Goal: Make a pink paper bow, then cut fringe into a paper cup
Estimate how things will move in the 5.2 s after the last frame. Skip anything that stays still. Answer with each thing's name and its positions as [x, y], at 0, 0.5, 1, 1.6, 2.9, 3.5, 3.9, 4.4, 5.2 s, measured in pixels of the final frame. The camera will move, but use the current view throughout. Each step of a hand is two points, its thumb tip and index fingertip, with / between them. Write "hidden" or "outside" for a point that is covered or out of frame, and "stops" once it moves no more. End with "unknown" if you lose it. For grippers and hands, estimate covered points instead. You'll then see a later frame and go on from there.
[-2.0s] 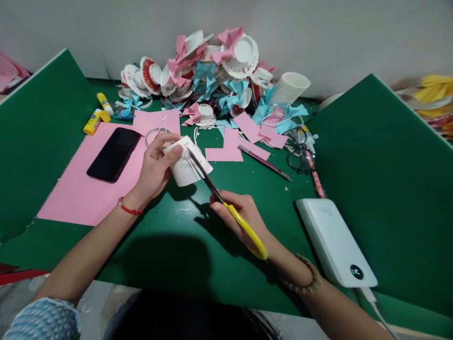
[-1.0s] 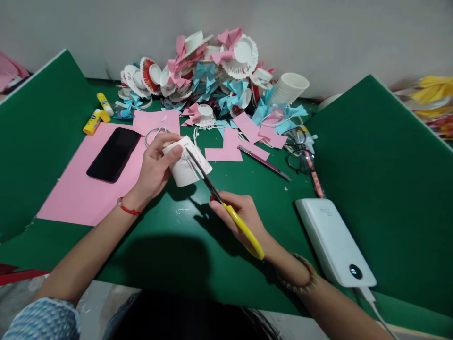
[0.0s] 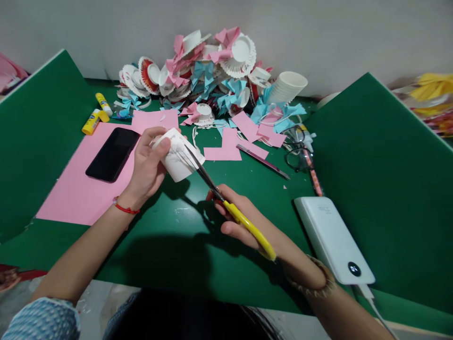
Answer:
white paper cup with trimmed rim: [179, 155] [180, 156] [182, 156] [182, 157] [183, 159] [185, 162] [186, 161] [186, 161] [179, 156]
left hand: [170, 140]/[164, 134] [171, 142]/[165, 135] [173, 144]/[168, 136] [174, 145]/[168, 138] [177, 148]/[172, 140] [181, 152]/[176, 144] [182, 152]/[176, 144] [182, 152]/[176, 144] [171, 143]/[164, 134]
right hand: [220, 230]/[213, 208] [222, 227]/[212, 207] [220, 221]/[214, 207] [219, 212]/[214, 207] [208, 207]/[218, 211] [207, 206]/[222, 215] [206, 206]/[222, 215] [205, 205]/[221, 215] [219, 233]/[215, 207]

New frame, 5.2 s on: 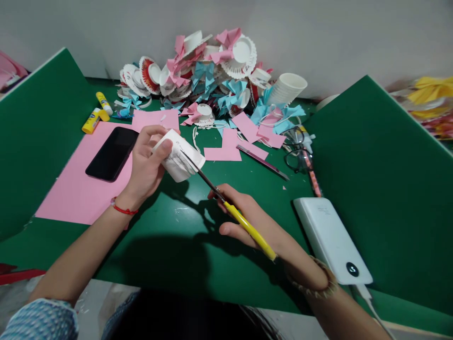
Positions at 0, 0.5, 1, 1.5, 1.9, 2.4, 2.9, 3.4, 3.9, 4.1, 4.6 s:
white paper cup with trimmed rim: [180, 156] [181, 157] [181, 157] [181, 157] [181, 157] [181, 158] [182, 158] [182, 158] [181, 158] [182, 159] [187, 164]
left hand: [172, 142]/[165, 134] [174, 143]/[167, 136] [174, 145]/[167, 136] [172, 146]/[168, 138] [170, 145]/[168, 138] [173, 146]/[168, 139] [173, 147]/[168, 139] [173, 147]/[168, 140] [173, 147]/[169, 139] [177, 150]/[172, 143] [179, 152]/[179, 146]
right hand: [219, 233]/[215, 207] [221, 228]/[213, 205] [220, 226]/[215, 206] [219, 219]/[214, 208] [218, 216]/[213, 207] [213, 212]/[214, 210] [209, 211]/[218, 214] [206, 211]/[218, 216] [205, 211]/[215, 214] [207, 211]/[212, 211] [206, 210]/[219, 218]

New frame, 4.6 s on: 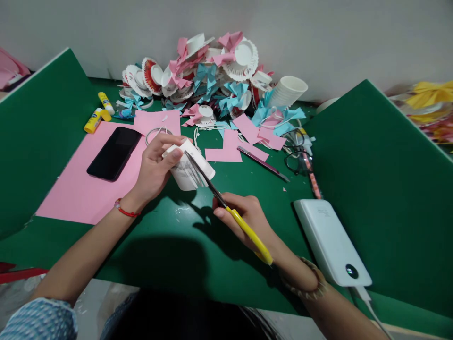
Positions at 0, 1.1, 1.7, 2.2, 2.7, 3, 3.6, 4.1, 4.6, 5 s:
white paper cup with trimmed rim: [189, 164] [178, 155] [180, 158] [180, 156] [181, 157] [183, 158] [183, 160] [185, 159] [186, 161] [188, 164]
left hand: [182, 153]/[181, 146] [167, 144]/[168, 133] [166, 152]/[175, 134] [169, 146]/[170, 133] [173, 147]/[170, 135] [176, 149]/[172, 137] [176, 150]/[173, 140] [176, 151]/[173, 141] [177, 153]/[174, 141] [182, 157]/[179, 145]
right hand: [207, 211]/[220, 219] [226, 232]/[211, 204] [224, 227]/[209, 203] [225, 228]/[210, 204] [226, 230]/[207, 208] [226, 228]/[208, 207] [220, 223]/[208, 209] [214, 218]/[212, 212] [211, 216]/[216, 217] [212, 214]/[214, 215]

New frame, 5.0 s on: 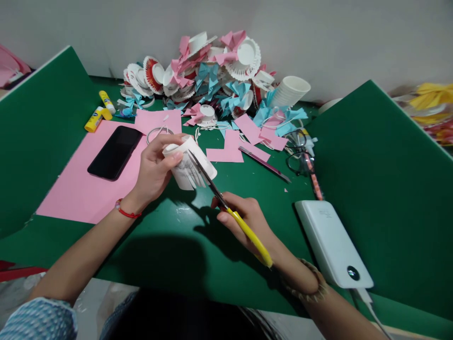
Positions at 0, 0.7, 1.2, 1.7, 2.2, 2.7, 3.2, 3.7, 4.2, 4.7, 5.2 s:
left hand: [184, 157]/[181, 145] [185, 157]/[181, 146] [177, 146]/[171, 136] [177, 146]/[171, 136] [178, 147]/[171, 136] [180, 149]/[172, 138] [180, 151]/[173, 139] [181, 151]/[174, 140] [182, 152]/[175, 142] [187, 155]/[180, 145] [188, 155]/[181, 145]
right hand: [214, 215]/[215, 215] [209, 211]/[221, 220] [219, 239]/[212, 211] [226, 240]/[213, 212] [227, 238]/[211, 209] [228, 229]/[212, 211] [222, 226]/[216, 214] [217, 218]/[219, 217] [220, 223]/[214, 214] [219, 216]/[216, 217] [217, 215]/[221, 221]

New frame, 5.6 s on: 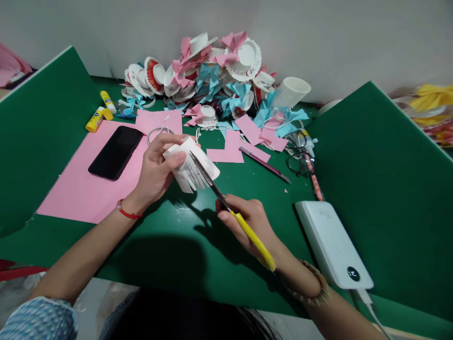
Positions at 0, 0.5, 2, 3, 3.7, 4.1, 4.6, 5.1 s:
white paper cup with trimmed rim: [192, 165] [192, 165] [184, 160] stops
left hand: [189, 155]/[182, 146] [189, 156]/[182, 146] [182, 149]/[172, 138] [181, 150]/[171, 137] [181, 151]/[172, 138] stops
right hand: [211, 212]/[224, 222] [210, 210]/[223, 222] [217, 235]/[215, 212] [224, 238]/[215, 213] [226, 229]/[213, 211] [224, 224]/[216, 214] [220, 220]/[215, 214] [217, 216]/[219, 218]

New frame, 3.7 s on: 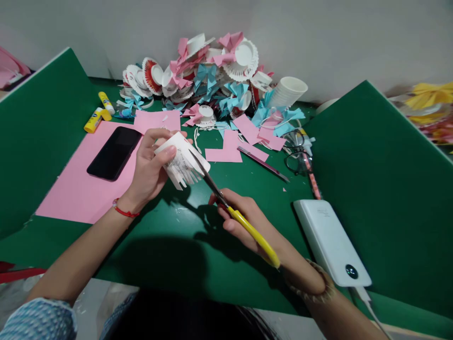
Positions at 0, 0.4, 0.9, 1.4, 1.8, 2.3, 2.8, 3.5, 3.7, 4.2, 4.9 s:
left hand: [179, 151]/[169, 138] [179, 151]/[169, 139] [180, 151]/[169, 140] [180, 152]/[170, 140] [180, 152]/[170, 140] [180, 153]/[171, 141] [181, 154]/[170, 142] [182, 154]/[172, 142] [182, 154]/[172, 142] [189, 157]/[178, 147] [189, 157]/[178, 148]
right hand: [224, 227]/[211, 210] [221, 222]/[214, 213] [217, 218]/[214, 214] [214, 215]/[217, 218] [213, 221]/[214, 213] [216, 227]/[212, 213] [219, 228]/[213, 215] [216, 216]/[220, 221] [216, 216]/[220, 220] [215, 215]/[218, 218] [208, 212]/[223, 222]

